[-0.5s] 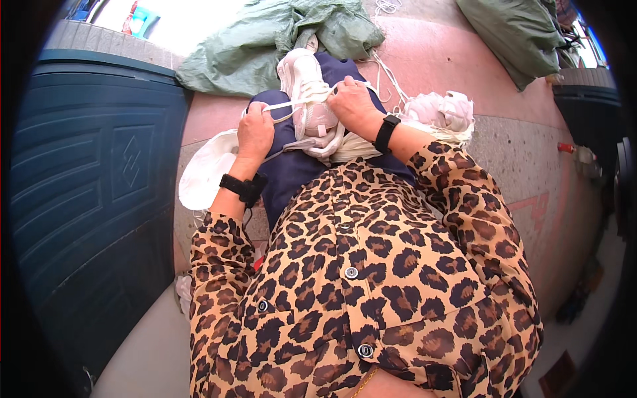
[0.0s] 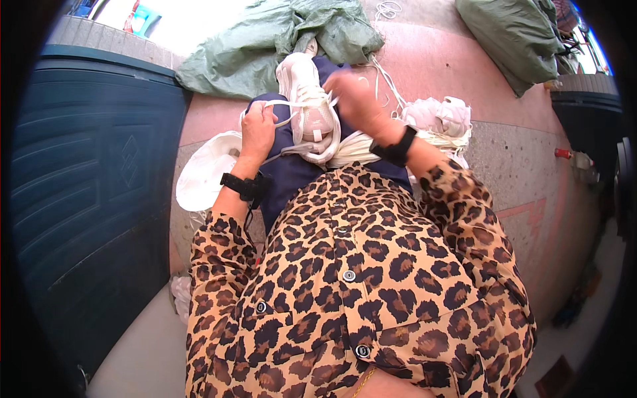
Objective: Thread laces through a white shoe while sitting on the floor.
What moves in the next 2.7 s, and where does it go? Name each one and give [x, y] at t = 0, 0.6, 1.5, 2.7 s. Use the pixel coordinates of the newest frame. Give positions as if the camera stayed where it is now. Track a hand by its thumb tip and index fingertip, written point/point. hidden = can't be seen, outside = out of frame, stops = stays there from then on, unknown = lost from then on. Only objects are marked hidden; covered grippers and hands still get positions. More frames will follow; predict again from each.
white shoelace: [285, 103] [288, 105] [386, 103] [340, 51]
left hand: [269, 107]/[271, 111] [274, 106]/[272, 114] [299, 83]/[299, 80] [324, 102]/[331, 94]
right hand: [342, 85]/[336, 85] [306, 116]/[304, 123] [474, 114]/[462, 120] [419, 22]/[388, 22]

